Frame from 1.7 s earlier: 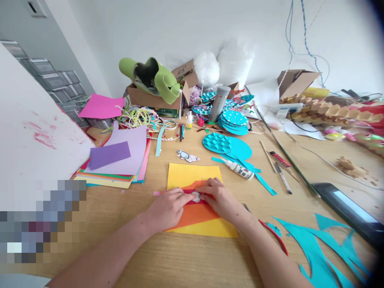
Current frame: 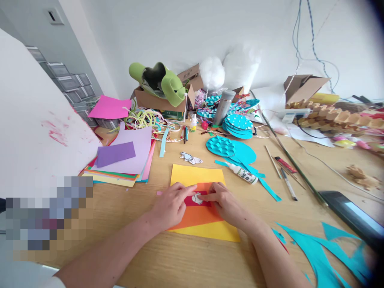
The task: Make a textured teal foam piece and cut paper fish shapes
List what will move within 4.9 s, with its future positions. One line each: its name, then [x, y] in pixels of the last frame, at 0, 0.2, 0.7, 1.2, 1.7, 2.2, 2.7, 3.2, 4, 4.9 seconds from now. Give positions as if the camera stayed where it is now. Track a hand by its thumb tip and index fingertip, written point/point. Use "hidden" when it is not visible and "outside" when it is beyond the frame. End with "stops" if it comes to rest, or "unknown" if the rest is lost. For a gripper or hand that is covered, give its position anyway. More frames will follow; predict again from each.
gray pen: [288, 184] [288, 184] [288, 184] [288, 184] [288, 184] [288, 184] [288, 184] [288, 184] [288, 184] [299, 168]
left hand: [181, 200]/[199, 185] [182, 204]/[200, 192] [186, 209]/[205, 203] [186, 211]/[203, 203] [183, 208]/[200, 201] [171, 181]/[173, 171] [184, 207]/[200, 199] [185, 207]/[201, 199] [206, 237]/[204, 206] [204, 233]/[202, 207]
right hand: [213, 198]/[195, 198] [213, 198]/[195, 198] [212, 198]/[196, 198] [222, 187]/[208, 183] [218, 200]/[200, 199] [217, 200]/[200, 201] [219, 201]/[200, 200] [219, 200]/[200, 199] [216, 200]/[201, 199] [298, 184]/[293, 184]

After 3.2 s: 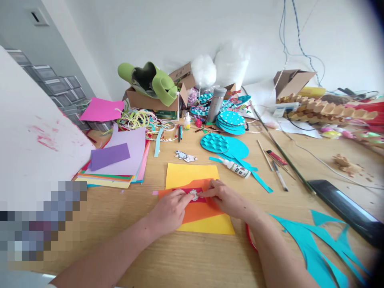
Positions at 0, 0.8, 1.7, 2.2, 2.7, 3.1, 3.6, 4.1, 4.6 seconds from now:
gray pen: [280, 175] [280, 175] [289, 160] [232, 179] [231, 175] [208, 171] [203, 178] [199, 182] [198, 183]
left hand: [181, 205]/[196, 196] [202, 232]/[200, 202] [200, 228]/[198, 203] [199, 228]/[196, 206] [192, 226]/[190, 209] [201, 226]/[193, 205] stops
right hand: [214, 196]/[195, 196] [211, 196]/[196, 196] [289, 176]/[284, 175] [228, 184]/[230, 187] [226, 181]/[230, 186] [206, 176]/[207, 179] [202, 183]/[207, 191] [202, 191]/[205, 195] [202, 190]/[204, 195]

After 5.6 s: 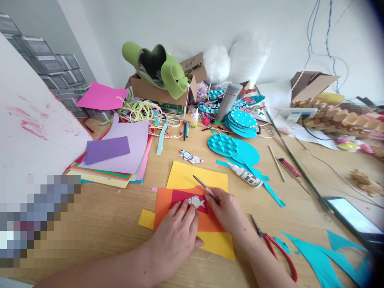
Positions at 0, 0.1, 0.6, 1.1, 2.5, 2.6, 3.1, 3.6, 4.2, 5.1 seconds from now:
gray pen: [206, 188] [206, 188] [204, 188] [218, 176] [205, 184] [204, 184] [202, 185] [202, 184] [204, 183] [206, 183]
left hand: [204, 241]/[197, 213] [203, 241]/[197, 214] [203, 242]/[198, 214] [205, 241]/[199, 211] [207, 242]/[198, 213] [208, 244]/[198, 213] [209, 246]/[199, 212] [209, 246]/[199, 213] [209, 245]/[197, 218] [208, 243]/[197, 218]
right hand: [208, 195]/[211, 203] [209, 195]/[210, 202] [208, 196]/[208, 201] [215, 187]/[213, 174] [196, 182]/[198, 192] [196, 183]/[197, 192] [193, 184]/[195, 193] [193, 184]/[194, 192] [195, 182]/[197, 190] [197, 182]/[199, 189]

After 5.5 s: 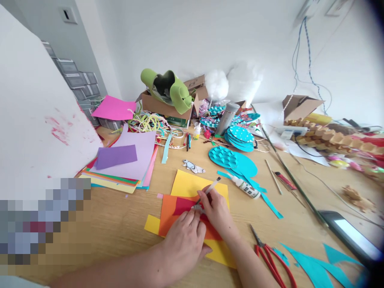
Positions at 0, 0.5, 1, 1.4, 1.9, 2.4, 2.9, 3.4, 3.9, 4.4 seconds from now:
gray pen: [208, 191] [209, 190] [211, 191] [211, 191] [212, 190] [213, 190] [213, 190] [213, 190] [215, 194] [216, 193]
left hand: [210, 249]/[200, 226] [209, 243]/[201, 224] [210, 244]/[201, 226] [209, 242]/[200, 228] [208, 239]/[200, 228] [208, 239]/[201, 228] [208, 241]/[200, 226] [207, 241]/[201, 226] [208, 237]/[203, 213] [206, 234]/[202, 211]

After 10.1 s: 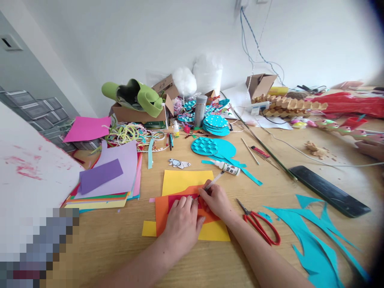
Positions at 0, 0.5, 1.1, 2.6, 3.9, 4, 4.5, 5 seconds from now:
gray pen: [211, 184] [211, 184] [211, 185] [210, 188] [217, 201] stops
right hand: [199, 189]/[204, 194] [199, 189]/[204, 194] [199, 189]/[203, 194] [199, 190]/[204, 197] [203, 197]/[207, 204] [203, 197]/[207, 204] stops

